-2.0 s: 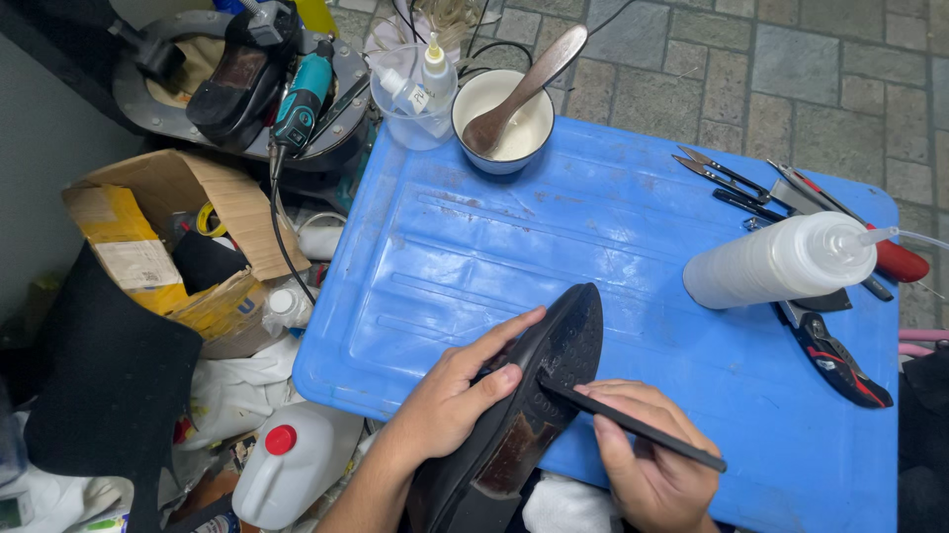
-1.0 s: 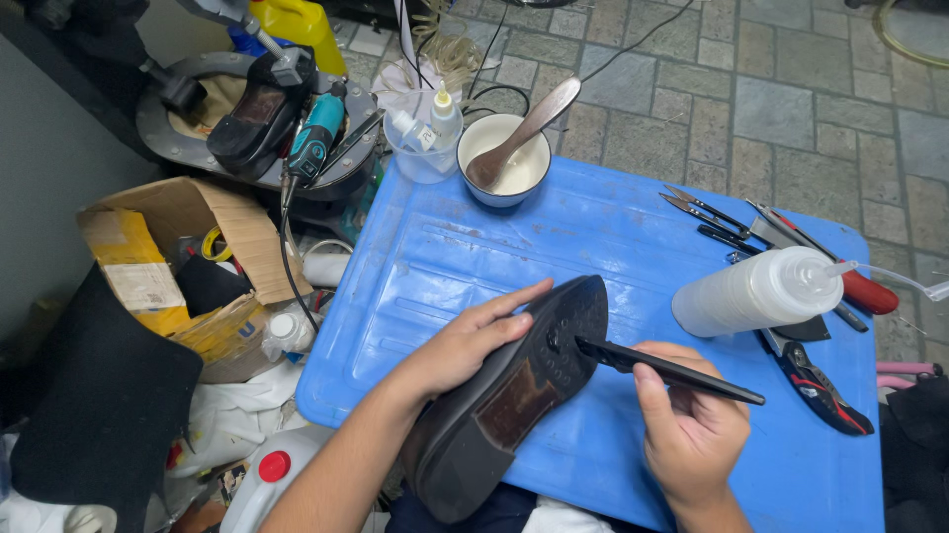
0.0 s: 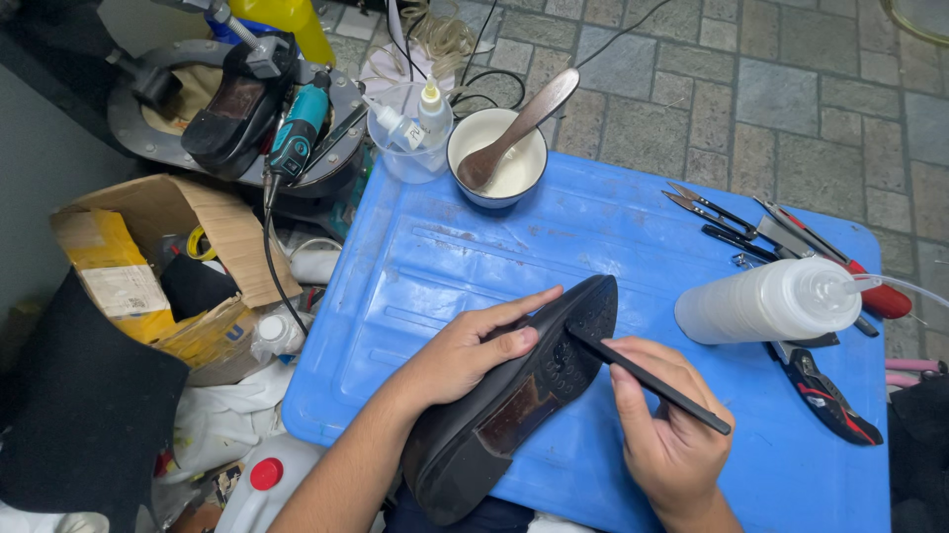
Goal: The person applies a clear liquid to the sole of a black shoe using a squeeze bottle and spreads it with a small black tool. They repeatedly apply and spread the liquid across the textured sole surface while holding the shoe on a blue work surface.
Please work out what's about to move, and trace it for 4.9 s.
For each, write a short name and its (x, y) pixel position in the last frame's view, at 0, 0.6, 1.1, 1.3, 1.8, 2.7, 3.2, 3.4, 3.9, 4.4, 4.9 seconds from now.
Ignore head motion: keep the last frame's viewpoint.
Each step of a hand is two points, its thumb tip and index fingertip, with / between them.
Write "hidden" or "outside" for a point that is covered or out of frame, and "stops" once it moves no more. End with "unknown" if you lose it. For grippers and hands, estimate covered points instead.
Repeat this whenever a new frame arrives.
small black brush: (649, 381) (646, 384) (654, 375) (658, 391) (658, 383) (630, 408) (658, 400) (641, 416) (638, 423) (686, 381) (703, 372)
right hand: (619, 366)/(623, 350) (618, 376)/(622, 357) (627, 366)/(628, 350) (628, 376)/(625, 360) (632, 376)/(631, 360) (608, 399)/(603, 379) (628, 387)/(632, 374) (610, 404)/(613, 392) (613, 410)/(603, 391) (656, 372)/(649, 351) (676, 369)/(668, 349)

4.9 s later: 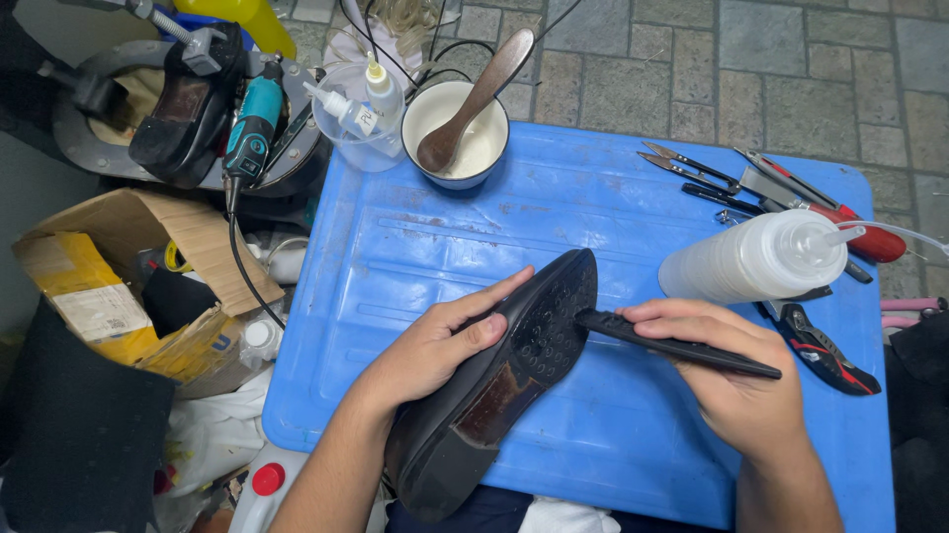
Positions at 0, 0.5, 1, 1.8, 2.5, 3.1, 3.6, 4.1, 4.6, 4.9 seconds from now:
black leather shoe: (494, 385) (493, 388) (491, 388) (493, 387) (492, 388) (490, 388) (486, 389) (480, 400) (524, 413) (498, 387)
small black brush: (678, 346) (647, 350) (655, 354) (673, 325) (676, 320) (659, 313) (658, 354) (706, 375) (749, 367) (751, 385)
left hand: (508, 323)/(528, 275) (507, 325)/(527, 278) (506, 324)/(528, 278) (505, 325)/(525, 280) (507, 325)/(526, 279) (507, 323)/(526, 278) (503, 325)/(526, 278) (501, 354)/(518, 288) (540, 506)/(523, 421) (480, 406)/(461, 345)
right hand: (651, 345)/(641, 325) (629, 354)/(610, 333) (631, 352)/(612, 332) (648, 323)/(643, 304) (650, 322)/(639, 303) (639, 319)/(629, 298) (634, 362)/(617, 341) (681, 384)/(682, 347) (814, 343)/(755, 353) (787, 350)/(751, 356)

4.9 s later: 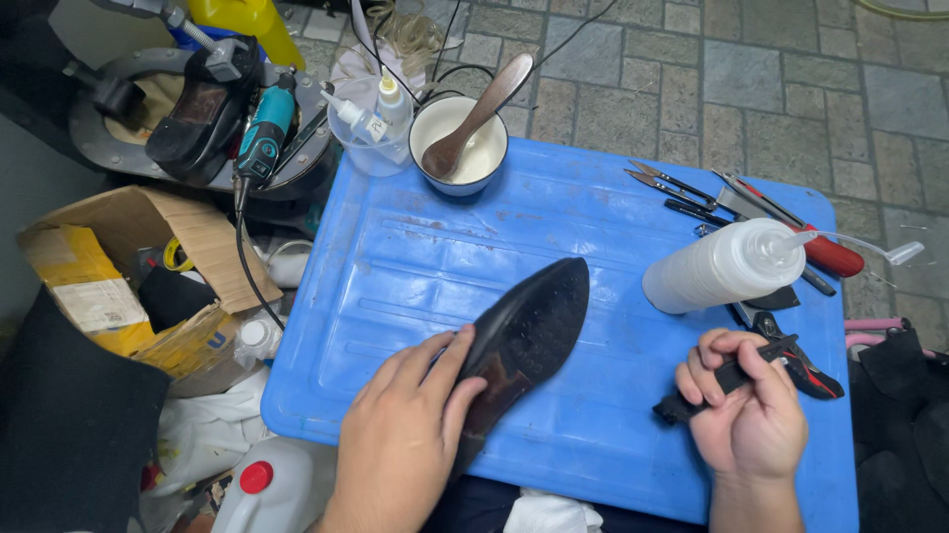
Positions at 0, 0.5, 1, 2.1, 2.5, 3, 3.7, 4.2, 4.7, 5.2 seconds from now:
black leather shoe: (497, 370) (473, 344) (467, 335) (467, 339) (467, 339) (468, 340) (470, 336) (470, 340) stops
small black brush: (727, 378) (679, 345) (684, 343) (665, 324) (670, 328) (670, 329) (687, 374) (668, 390) (617, 334) (580, 303)
large translucent white squeeze bottle: (724, 266) (729, 266) (696, 282) (625, 266) (632, 268) (626, 271) (703, 296) (717, 280) stops
left hand: (479, 388)/(463, 330) (465, 406)/(440, 309) (474, 382)/(440, 288) (475, 385)/(441, 291) (476, 384)/(442, 289) (477, 386)/(442, 290) (477, 385)/(444, 292) (478, 392)/(445, 302) stops
right hand: (759, 345)/(727, 350) (778, 282)/(645, 264) (739, 296)/(687, 283) (618, 288)/(635, 261) (632, 296)/(636, 273) (628, 293)/(633, 282) (758, 292)/(683, 282) (748, 328)/(641, 314) (601, 333)/(603, 313) (555, 318)/(562, 296)

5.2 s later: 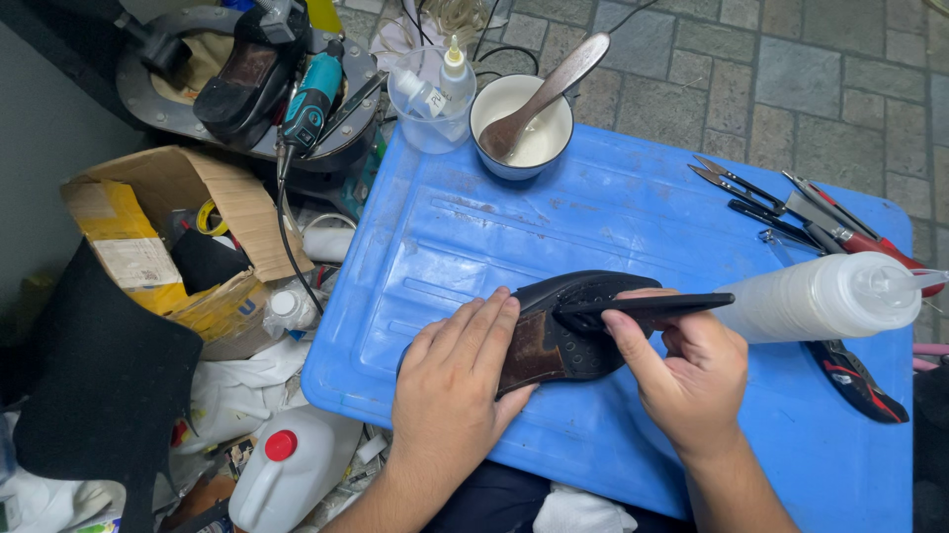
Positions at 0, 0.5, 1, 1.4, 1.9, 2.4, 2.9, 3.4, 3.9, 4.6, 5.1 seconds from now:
small black brush: (645, 308) (612, 374) (628, 364) (620, 374) (640, 364) (645, 356) (629, 367) (635, 372) (654, 312) stops
right hand: (616, 321)/(626, 299) (585, 351)/(605, 342) (593, 343)/(614, 332) (600, 350)/(605, 340) (619, 339)/(620, 328) (625, 331)/(624, 322) (603, 346)/(610, 336) (605, 365)/(620, 348) (633, 321)/(638, 304) (625, 316)/(635, 301) (623, 318)/(629, 303)

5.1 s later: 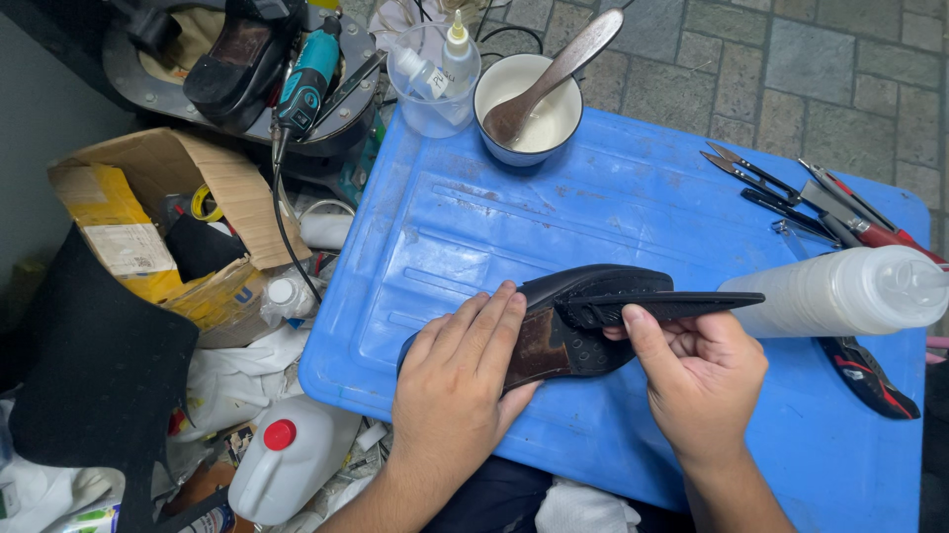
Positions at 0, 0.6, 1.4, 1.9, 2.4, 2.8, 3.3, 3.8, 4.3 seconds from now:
small black brush: (660, 305) (665, 305) (650, 363) (659, 357) (648, 357) (644, 364) (662, 399) (754, 364) (749, 360)
left hand: (535, 390)/(515, 296) (535, 389)/(515, 294) (535, 390)/(515, 293) (535, 388)/(516, 293) (533, 388)/(516, 293) (534, 388)/(517, 293) (535, 388)/(518, 290) (525, 378)/(527, 274) (530, 367)/(538, 265)
right hand: (632, 313)/(639, 298) (638, 315)/(648, 300) (625, 350)/(629, 332) (642, 347)/(637, 327) (628, 344)/(626, 320) (622, 358)/(624, 331) (642, 391)/(629, 366) (724, 370)/(720, 362) (729, 356)/(731, 343)

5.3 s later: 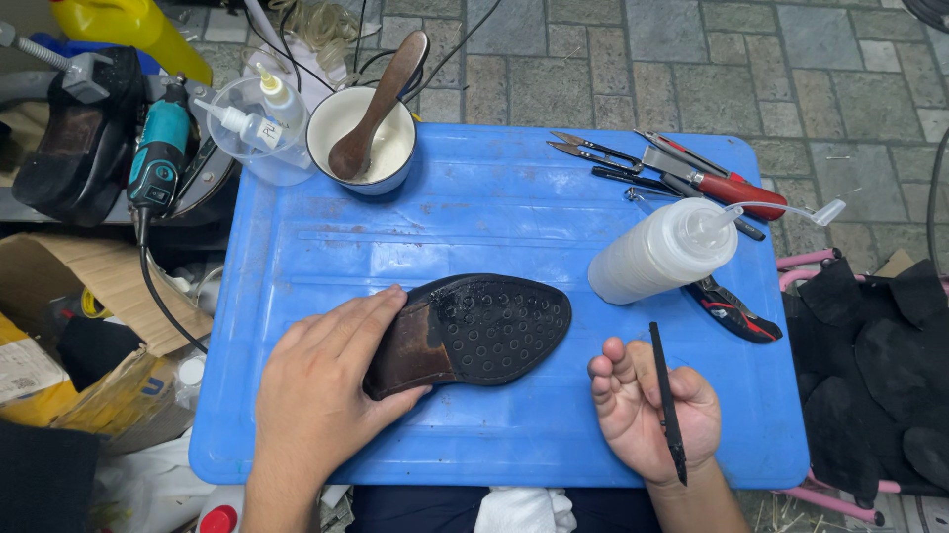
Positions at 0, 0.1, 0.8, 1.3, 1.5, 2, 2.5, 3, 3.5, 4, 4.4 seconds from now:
small black brush: (667, 403) (669, 403) (598, 399) (578, 410) (577, 413) (569, 420) (578, 424) (646, 402) (644, 368) (629, 331) (631, 286)
large translucent white squeeze bottle: (661, 252) (661, 252) (661, 252) (661, 252) (661, 252) (661, 252) (661, 252) (661, 252) (661, 252) (659, 263) (617, 221)
left hand: (422, 393)/(397, 292) (421, 393)/(396, 293) (490, 413)/(478, 384) (487, 406)/(477, 386) (483, 410)/(475, 386) (479, 412)/(475, 394) (478, 395)/(473, 383) (430, 363)/(424, 337) (411, 392)/(361, 283) (404, 386)/(374, 289) (417, 379)/(380, 286)
right hand: (673, 378)/(664, 397) (675, 378)/(666, 396) (609, 374)/(601, 402) (585, 386)/(578, 416) (585, 389)/(578, 416) (579, 395)/(571, 423) (588, 393)/(576, 420) (655, 401)/(643, 406) (679, 341)/(661, 328) (706, 266)/(634, 244) (605, 262)/(595, 240)

